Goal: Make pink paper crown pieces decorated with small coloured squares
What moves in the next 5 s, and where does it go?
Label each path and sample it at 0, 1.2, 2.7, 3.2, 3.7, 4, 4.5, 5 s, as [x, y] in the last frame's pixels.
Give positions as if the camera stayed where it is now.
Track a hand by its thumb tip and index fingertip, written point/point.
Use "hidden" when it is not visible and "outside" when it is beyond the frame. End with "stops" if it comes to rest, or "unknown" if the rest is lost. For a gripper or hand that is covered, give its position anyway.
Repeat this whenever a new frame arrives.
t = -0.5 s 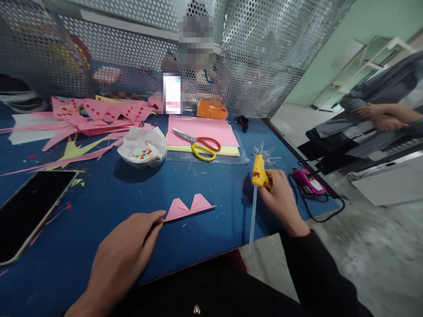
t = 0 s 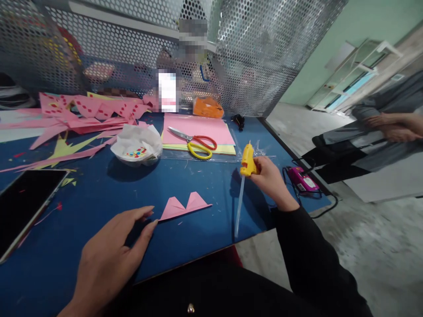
yellow hot glue gun: [249, 161] [265, 158] stops
left hand: [152, 221]/[151, 209] [161, 222]/[160, 216] [180, 223]/[185, 219] [179, 227]/[184, 220] [179, 228]/[184, 221] [180, 227]/[185, 220] [185, 236]/[186, 216] [174, 250]/[176, 225]
right hand: [246, 171]/[249, 166] [211, 203]/[209, 201] [198, 219]/[195, 213] [210, 257]/[204, 227] [191, 261]/[196, 214] [204, 248]/[210, 207] [189, 258]/[191, 218] [187, 260]/[190, 218]

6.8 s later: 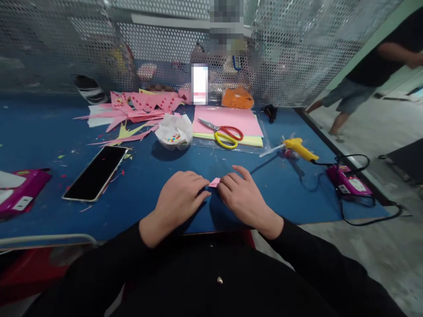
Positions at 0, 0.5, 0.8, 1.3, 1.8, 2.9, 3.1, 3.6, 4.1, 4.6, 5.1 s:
folded pink paper crown piece: [213, 183] [201, 162] [206, 165] [229, 145] [207, 153] [201, 146] [203, 150] [210, 175] stops
left hand: [209, 188]/[209, 186] [202, 158]/[201, 164] [207, 167]/[205, 173] [198, 161]/[197, 166] [208, 155]/[209, 164] [208, 161]/[203, 163] [207, 162]/[203, 166] [201, 191]/[207, 189] [210, 190]/[211, 193] stops
right hand: [220, 187]/[219, 191] [209, 145]/[209, 150] [207, 155]/[214, 154] [235, 136]/[242, 137] [211, 163]/[198, 150] [208, 163]/[205, 168] [208, 165]/[205, 170] [215, 188]/[213, 194] [215, 188]/[213, 191] stops

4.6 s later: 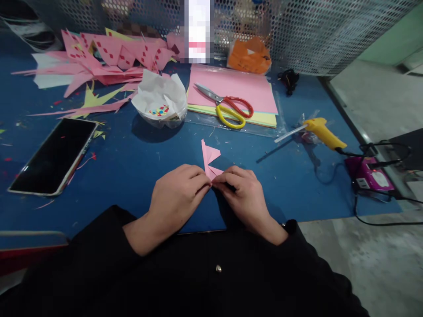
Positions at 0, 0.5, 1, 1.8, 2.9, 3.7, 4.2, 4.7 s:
left hand: [209, 182]/[209, 186] [207, 180]/[208, 184] [208, 182]/[208, 184] [207, 176]/[205, 184] [208, 188]/[212, 181] [207, 183]/[207, 187] [207, 180]/[206, 184] [205, 180]/[201, 180]
right hand: [217, 181]/[213, 183] [215, 182]/[215, 183] [219, 179]/[216, 184] [216, 178]/[217, 183] [222, 177]/[219, 179] [219, 184]/[213, 179] [215, 179]/[212, 174] [215, 180]/[213, 172]

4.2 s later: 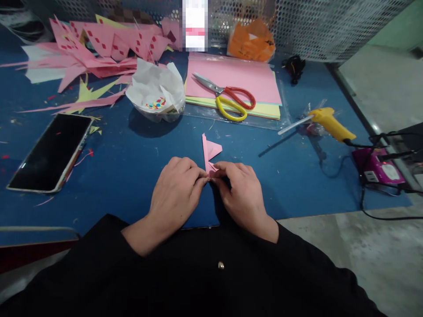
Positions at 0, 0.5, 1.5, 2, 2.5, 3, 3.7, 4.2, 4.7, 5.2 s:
folded pink paper crown piece: [210, 157] [210, 158] [211, 160] [211, 159] [211, 160] [212, 160] [200, 180] [201, 164] [206, 170] [211, 169]
left hand: [207, 175]/[206, 179] [205, 175]/[201, 175] [208, 200]/[208, 180] [205, 198]/[209, 181] [204, 198]/[208, 181] [207, 180]/[211, 183] [170, 184]/[175, 184] [209, 181]/[214, 171] [203, 182]/[211, 178] [205, 191]/[208, 183]
right hand: [216, 174]/[212, 169] [215, 174]/[213, 167] [218, 199]/[210, 184] [215, 200]/[210, 183] [220, 203]/[213, 183] [232, 188]/[227, 178] [228, 168]/[214, 159] [224, 179]/[217, 175] [230, 183]/[225, 186] [223, 190]/[215, 192]

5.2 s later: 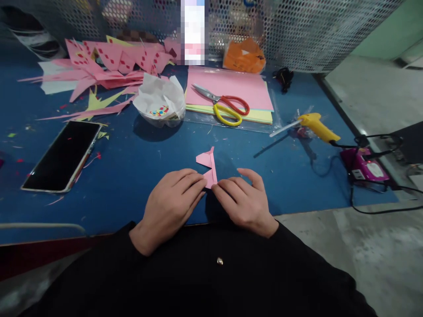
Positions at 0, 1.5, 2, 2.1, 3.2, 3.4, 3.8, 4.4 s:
folded pink paper crown piece: [210, 168] [210, 167] [210, 168] [210, 167] [210, 168] [210, 168] [209, 170] [200, 144]
left hand: [205, 188]/[208, 181] [210, 186]/[211, 188] [208, 182]/[209, 188] [209, 183]/[208, 188] [214, 205]/[217, 185] [213, 203]/[216, 186] [215, 193]/[211, 175] [177, 132]/[179, 135]
right hand: [221, 188]/[213, 189] [218, 184]/[218, 188] [218, 183]/[219, 187] [219, 183]/[219, 188] [228, 193]/[220, 184] [229, 191]/[221, 182] [233, 186]/[226, 180] [233, 139]/[235, 120]

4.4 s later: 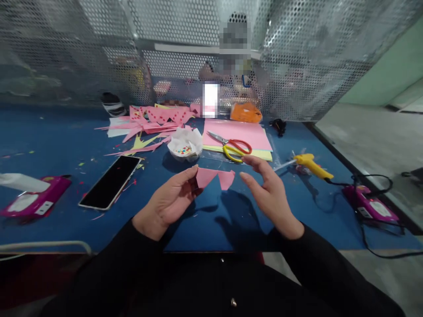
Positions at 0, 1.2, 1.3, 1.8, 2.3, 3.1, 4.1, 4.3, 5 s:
yellow hot glue gun: [313, 166] [304, 156] [306, 161] [310, 164] [354, 132] [232, 195] stops
folded pink paper crown piece: [215, 177] [194, 173] [194, 173] [192, 173] stops
right hand: [240, 174]/[241, 161] [291, 153]/[295, 145] [302, 165]/[310, 168] [305, 167]/[308, 170] [318, 142]/[314, 133] [213, 192]/[213, 189] [213, 192]/[216, 194] stops

